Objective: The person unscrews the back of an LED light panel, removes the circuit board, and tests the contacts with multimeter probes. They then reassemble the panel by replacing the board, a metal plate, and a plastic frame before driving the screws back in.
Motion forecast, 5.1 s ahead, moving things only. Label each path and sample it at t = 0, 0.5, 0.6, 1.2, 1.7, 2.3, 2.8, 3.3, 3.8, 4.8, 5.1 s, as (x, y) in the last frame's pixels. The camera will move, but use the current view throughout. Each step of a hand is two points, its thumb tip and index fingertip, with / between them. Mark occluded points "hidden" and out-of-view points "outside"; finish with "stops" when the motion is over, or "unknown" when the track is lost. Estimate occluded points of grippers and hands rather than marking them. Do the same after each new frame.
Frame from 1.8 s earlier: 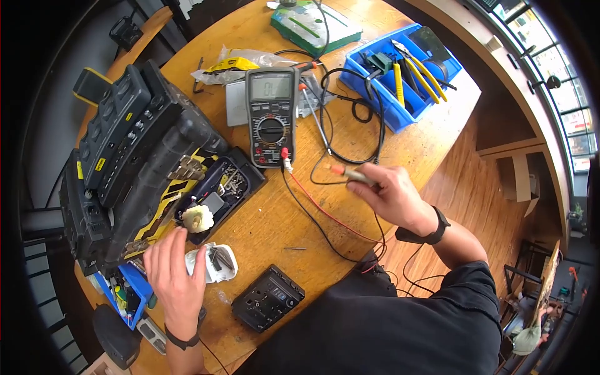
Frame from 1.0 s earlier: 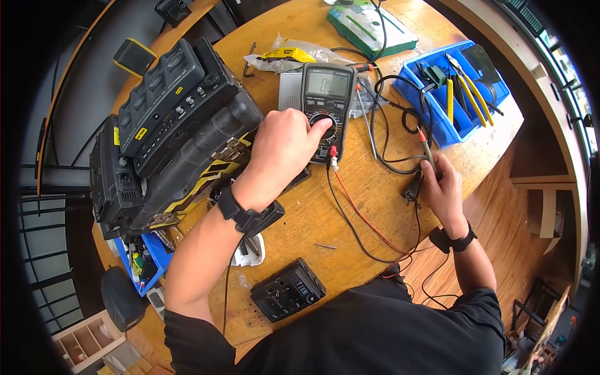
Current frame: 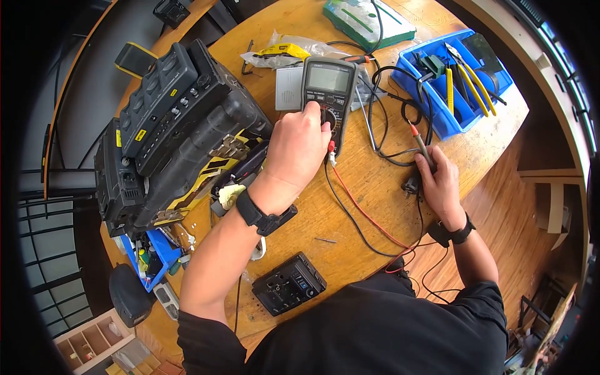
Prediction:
red-tipped multimeter probe: (422, 147) (428, 129) (418, 127) (418, 127) (418, 127) (418, 127) (418, 127) (418, 127) hidden hidden hidden
grey mount with brass stud: (231, 195) (231, 195) (231, 195) (234, 195) (212, 216) (218, 276) (224, 273) (227, 270) (229, 273) (233, 271) (234, 272)
bunch of tweezers and thin metal tools: hidden hidden hidden hidden (230, 191) (230, 191) (230, 191) (230, 191) (229, 193) (234, 161) (235, 162)
dark blue parts tray: (246, 171) (246, 171) (246, 171) (246, 171) (246, 171) (246, 171) (246, 171) (246, 171) (247, 183) stops
left hand: (326, 123)/(315, 122) (276, 205)/(262, 180) (256, 222)/(237, 200) (228, 212)/(228, 183) (210, 238)/(198, 207) (234, 290)/(209, 267) (238, 287)/(217, 265) (239, 284)/(219, 262) (238, 287)/(220, 264) stops
right hand: (418, 155)/(423, 157) (417, 156)/(428, 127) (412, 167)/(427, 119) (356, 184)/(346, 163) (335, 206)/(319, 191) (303, 175)/(290, 167) (302, 173)/(288, 165) (287, 196)/(267, 188) (256, 192)/(242, 182) (257, 160)/(248, 149) (258, 158)/(248, 148)

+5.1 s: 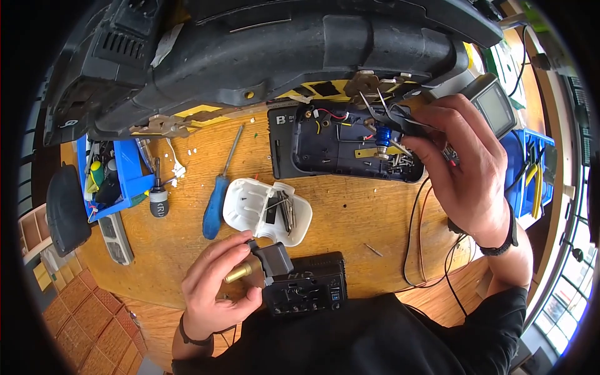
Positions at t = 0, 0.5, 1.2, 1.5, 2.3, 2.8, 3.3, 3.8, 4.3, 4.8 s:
grey mount with brass stud: (259, 266) (259, 266) (279, 267) (356, 157) (334, 135) stops
bunch of tweezers and thin metal tools: (397, 122) (398, 125) (360, 133) (357, 141) (350, 161) stops
stubby grey and black screwdriver: (158, 200) (158, 200) (158, 200) (158, 200) (160, 189) (181, 215) (179, 230) stops
green and yellow screwdriver: (137, 200) (137, 200) (137, 200) (137, 200) (137, 200) (137, 200) (140, 206) (130, 207) (128, 248) (235, 340)
left hand: (256, 283)/(245, 246) (256, 282)/(245, 246) (261, 283)/(255, 250) (303, 197)/(311, 146) (167, 220)/(157, 196) (187, 223)/(162, 192) (159, 235)/(150, 212) (149, 224)/(148, 209) (125, 258)/(122, 253) outside/(197, 362)
right hand: (414, 137)/(421, 118) (419, 137)/(420, 122) (384, 161)/(376, 129) (404, 196)/(400, 165) (340, 263)/(322, 253) (322, 256)/(296, 244) (333, 251)/(316, 238) (357, 258)/(346, 248) (477, 262)/(487, 257) (446, 285)/(457, 274)

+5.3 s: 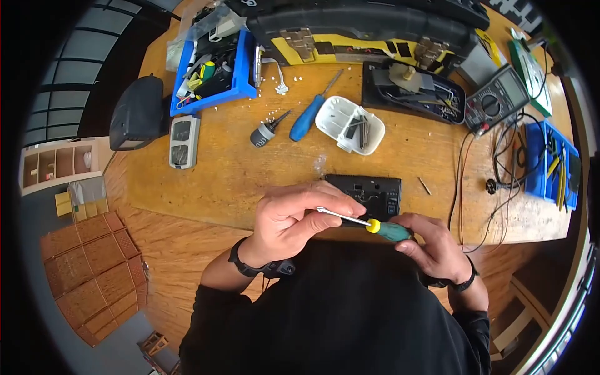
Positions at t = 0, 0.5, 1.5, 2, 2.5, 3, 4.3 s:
stubby grey and black screwdriver: (264, 133) (264, 133) (264, 133) (266, 134) (267, 94) stops
green and yellow screwdriver: (382, 228) (395, 193) (420, 182) (428, 189) (454, 192) (443, 189) (445, 189)
blue-handled screwdriver: (311, 112) (311, 112) (240, 125) (243, 116) stops
left hand: (340, 223)/(348, 213) (314, 156)/(315, 144) (236, 145)/(231, 127) (263, 139)/(251, 121) (279, 101)/(258, 99) (332, 150)/(348, 94) (329, 137)/(332, 126)
right hand: (391, 249)/(389, 225) (399, 217)/(402, 195) (425, 200)/(423, 191) (434, 209)/(430, 195) (452, 210)/(448, 197) (441, 207)/(441, 197) (441, 207)/(443, 196)

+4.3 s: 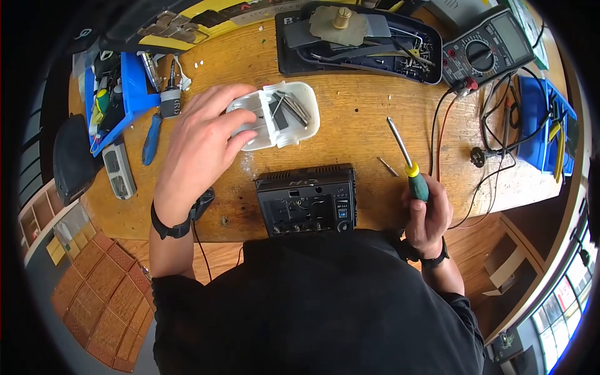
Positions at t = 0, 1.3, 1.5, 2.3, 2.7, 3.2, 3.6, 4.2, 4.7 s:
green and yellow screwdriver: (415, 177) (412, 190) (412, 189) (414, 187) (411, 181) stops
white hinged bit case: (273, 116) hidden hidden hidden hidden hidden (285, 128) stops
left hand: (246, 133)/(245, 119) (380, 63)/(398, 43) (391, 68)/(404, 55) (390, 95)/(409, 80) (384, 109)/(406, 96) (396, 56)/(416, 44) (417, 54)/(434, 52) (421, 51)/(433, 49) (426, 55)/(434, 51)

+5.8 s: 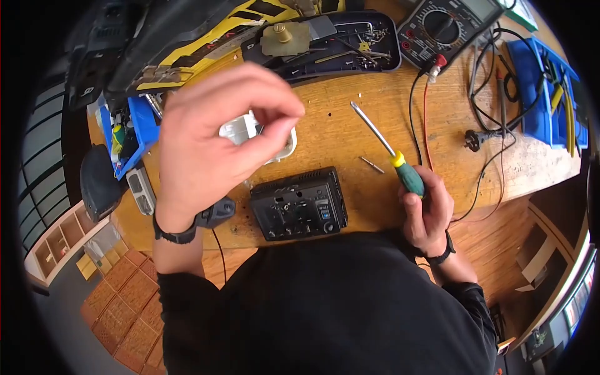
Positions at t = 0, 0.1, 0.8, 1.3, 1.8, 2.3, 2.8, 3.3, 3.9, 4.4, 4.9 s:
green and yellow screwdriver: (401, 166) (401, 164) (368, 239) (367, 243) (370, 240) (389, 252) (396, 261) (361, 201) (428, 200) (409, 197) (409, 196)
small screw: hidden hidden (262, 245) (262, 248) (269, 238) (294, 238) (338, 202) (341, 173) hidden hidden hidden
left hand: (287, 121)/(298, 112) (276, 150)/(283, 140) (254, 248)/(254, 235) (254, 252)/(252, 241) (261, 242)/(258, 234) (285, 235)/(280, 234) (335, 202)/(347, 196) (337, 177)/(342, 170) (340, 57)/(348, 46) (365, 35)/(374, 29) (369, 32)/(382, 28)
right hand: (401, 193)/(407, 171) (402, 192)/(409, 171) (382, 253)/(393, 238) (378, 256)/(390, 245) (388, 251)/(396, 243) (409, 271)/(425, 247) (412, 270)/(428, 254) (344, 199)/(360, 171) (463, 214)/(460, 193) (430, 216)/(437, 195) (429, 219)/(438, 196)

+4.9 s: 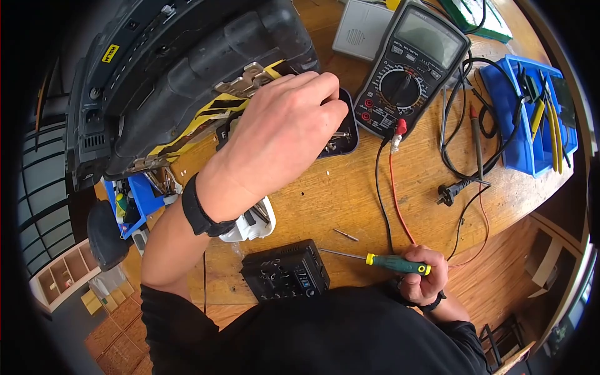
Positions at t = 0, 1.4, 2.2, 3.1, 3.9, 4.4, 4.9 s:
green and yellow screwdriver: (381, 261) (380, 260) (391, 251) (374, 320) (375, 324) (376, 316) (363, 264)
left hand: (323, 115)/(336, 108) (335, 119)/(334, 109) (294, 209)/(297, 212) (282, 305)/(280, 298) (282, 311)/(282, 308) (288, 305)/(288, 303) (277, 210)/(282, 205)
right hand: (400, 280)/(410, 256) (398, 279)/(408, 255) (416, 270)/(420, 244) (403, 348)/(416, 311) (402, 353)/(415, 315) (402, 341)/(414, 306) (390, 279)/(397, 251)

